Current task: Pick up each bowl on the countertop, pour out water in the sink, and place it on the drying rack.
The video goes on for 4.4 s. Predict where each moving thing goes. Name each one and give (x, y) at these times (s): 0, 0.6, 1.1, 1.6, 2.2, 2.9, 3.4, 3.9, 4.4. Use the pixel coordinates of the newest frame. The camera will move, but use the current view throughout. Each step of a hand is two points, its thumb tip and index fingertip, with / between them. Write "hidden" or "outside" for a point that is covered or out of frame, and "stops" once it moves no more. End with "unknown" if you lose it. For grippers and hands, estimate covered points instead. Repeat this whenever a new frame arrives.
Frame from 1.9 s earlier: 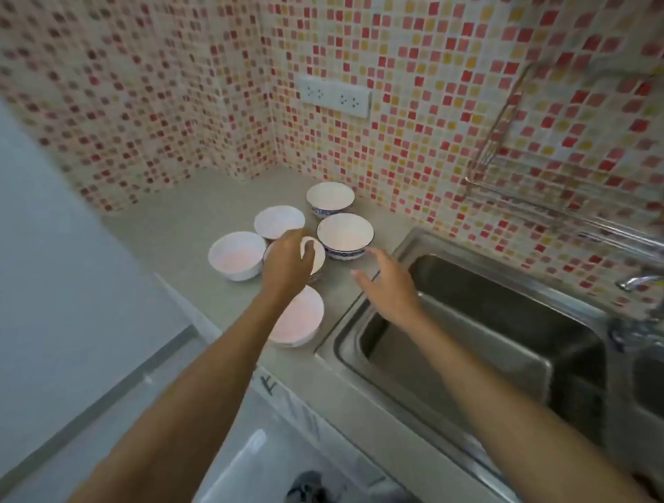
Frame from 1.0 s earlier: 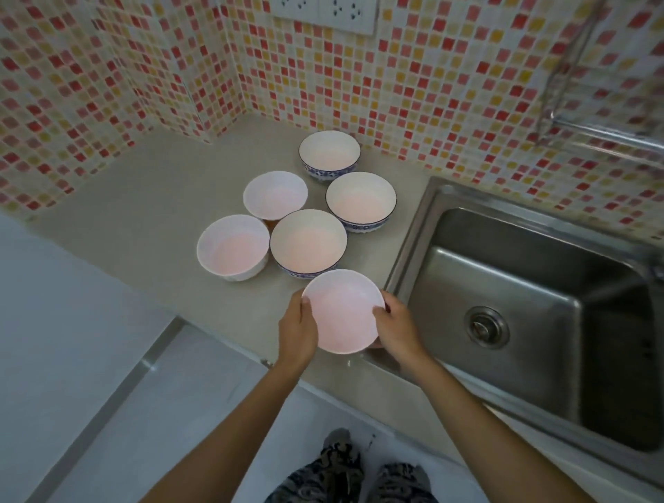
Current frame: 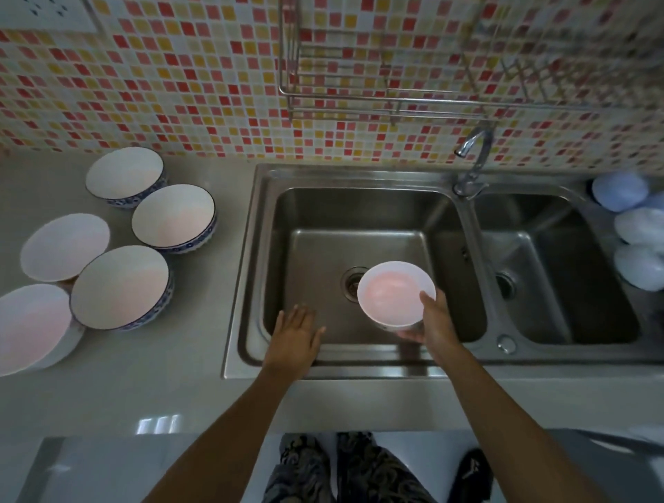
white bowl with cartoon bears: (396, 297) (391, 301) (386, 301) (385, 286) (446, 211) (504, 11) (438, 42) (436, 60) (439, 54)
left hand: (323, 327)/(314, 307) (325, 329)/(307, 303) (323, 326)/(305, 302) (321, 325)/(303, 301) (355, 178)/(360, 129) (401, 93)/(388, 53) (401, 94)/(386, 49) (401, 96)/(382, 53) (404, 96)/(382, 47)
right hand: (417, 293)/(423, 288) (395, 305)/(418, 284) (383, 314)/(409, 277) (391, 322)/(401, 274) (486, 215)/(470, 214) (530, 19)/(542, 11) (453, 89)/(449, 7) (443, 78)/(461, 18) (439, 63)/(474, 23)

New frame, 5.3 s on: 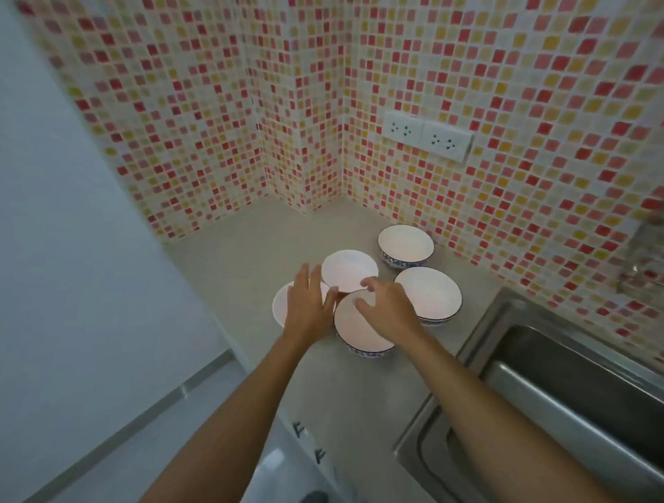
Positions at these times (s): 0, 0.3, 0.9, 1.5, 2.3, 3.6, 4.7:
white bowl with green and brown cartoon band: (290, 304) (311, 313) (319, 292) (462, 348) outside outside outside
left hand: (333, 286)/(317, 266) (287, 299)/(269, 294) (279, 272)/(280, 273) (437, 312)/(443, 317) outside/(508, 480) outside/(504, 470) outside
right hand: (355, 299)/(361, 283) (326, 298)/(334, 291) (335, 278)/(343, 269) (507, 354)/(504, 346) outside outside outside

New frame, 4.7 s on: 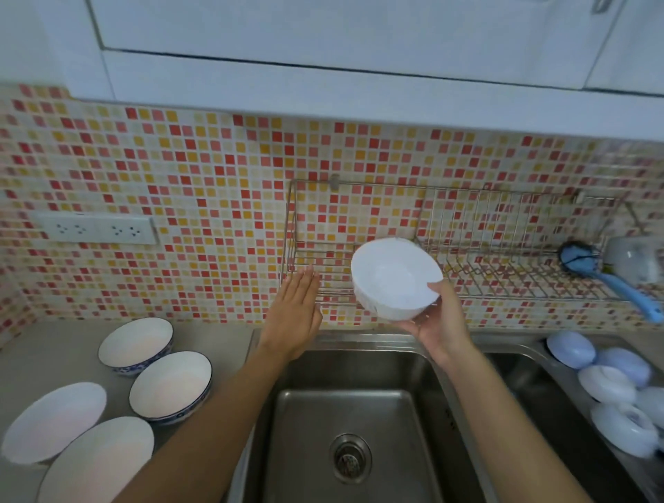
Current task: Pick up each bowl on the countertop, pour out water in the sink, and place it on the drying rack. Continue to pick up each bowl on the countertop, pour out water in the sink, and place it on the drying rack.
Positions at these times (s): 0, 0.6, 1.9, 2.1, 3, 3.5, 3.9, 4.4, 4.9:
white bowl with green and brown cartoon band: (395, 279) (333, 254) (324, 260) stops
white bowl with bear and red dots: (54, 422) (54, 422) (54, 422) (54, 422) (54, 422) (54, 422) (54, 422) (54, 403) (166, 366)
left hand: (322, 301)/(316, 276) (317, 306)/(307, 272) (319, 308)/(309, 275) (326, 291)/(318, 262) (323, 289)/(312, 261) (53, 414)/(45, 395) (15, 434)/outside outside/(7, 420) (119, 368)/(131, 362)
right hand: (423, 285)/(420, 278) (342, 281)/(337, 233) (331, 276)/(332, 246) (379, 258)/(393, 229) (399, 263)/(411, 247) (158, 381)/(160, 361) (103, 391)/(110, 375) (100, 394)/(98, 379) (191, 360)/(203, 351)

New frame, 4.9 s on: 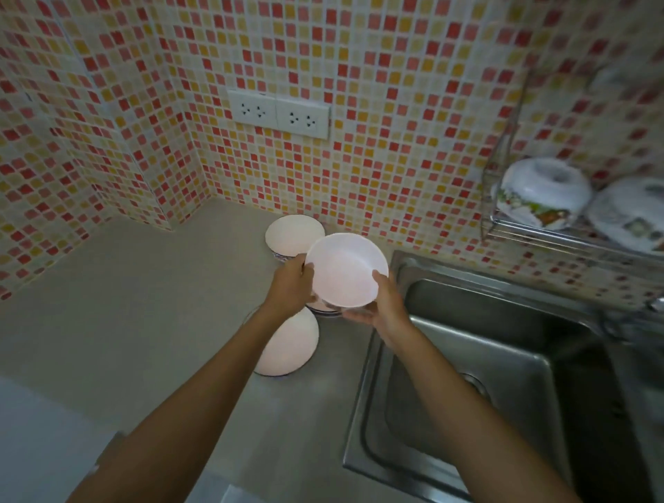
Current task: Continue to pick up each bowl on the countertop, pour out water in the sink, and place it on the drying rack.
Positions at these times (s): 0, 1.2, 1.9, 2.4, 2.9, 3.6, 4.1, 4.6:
white bowl with bear and red dots: (345, 271) (541, 438) (527, 433) (511, 431) (647, 391) outside outside outside
left hand: (308, 262)/(312, 258) (454, 457)/(432, 410) (445, 457)/(436, 414) (445, 454)/(436, 412) (541, 345)/(534, 296) (626, 269)/(622, 225) (636, 269)/(630, 221) (634, 268)/(625, 222)
right hand: (368, 272)/(373, 264) (535, 445)/(581, 426) (515, 465)/(547, 434) (530, 488)/(535, 433) outside/(663, 379) outside outside outside

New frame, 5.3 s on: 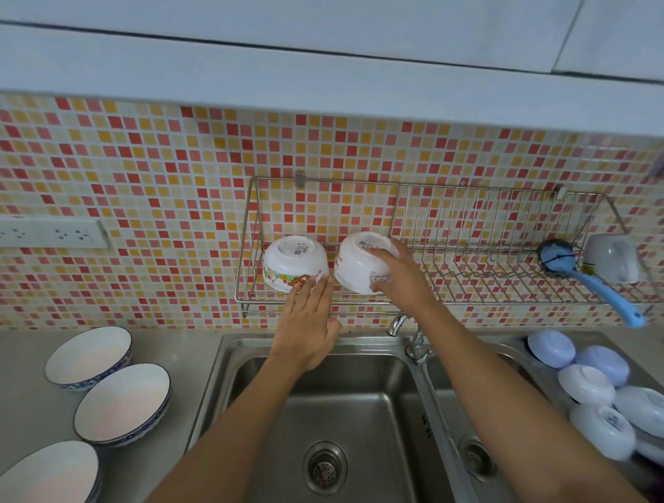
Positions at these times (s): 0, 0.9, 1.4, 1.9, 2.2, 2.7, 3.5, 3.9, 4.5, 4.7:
blue-patterned ceramic bowl: (50, 476) (50, 476) (50, 476) (50, 476) (50, 476) (44, 501) (270, 452) (344, 459) (358, 476) (361, 480)
left hand: (337, 315)/(330, 278) (335, 263)/(326, 236) (308, 279)/(305, 255) (145, 374)/(136, 342) outside outside (221, 440)/(232, 428) (297, 489)/(295, 477) outside outside
right hand: (372, 287)/(372, 246) (378, 270)/(388, 241) (360, 280)/(370, 245) (218, 374)/(219, 343) (86, 485)/(101, 439) (78, 486)/(94, 469) (298, 437)/(306, 422) (377, 439)/(374, 429) (373, 448)/(374, 431) (367, 454)/(368, 431)

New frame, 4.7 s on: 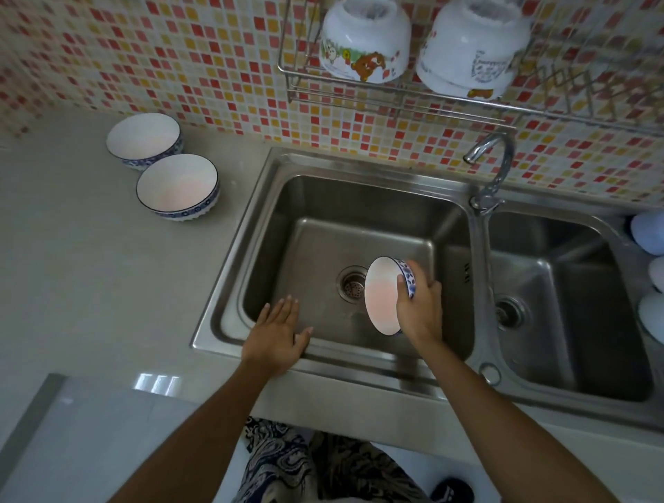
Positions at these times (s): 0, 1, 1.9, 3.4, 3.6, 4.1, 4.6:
blue-patterned ceramic bowl: (389, 296) (401, 292) (401, 215) outside outside (375, 9) (366, 35)
left hand: (310, 328)/(295, 297) (311, 326)/(294, 294) (298, 157)/(302, 140) outside outside (373, 22)/outside (366, 42)/outside
right hand: (401, 276)/(407, 259) (410, 294)/(414, 260) (430, 231)/(423, 212) (407, 51)/outside (408, 54)/outside (397, 74)/outside (389, 88)/outside

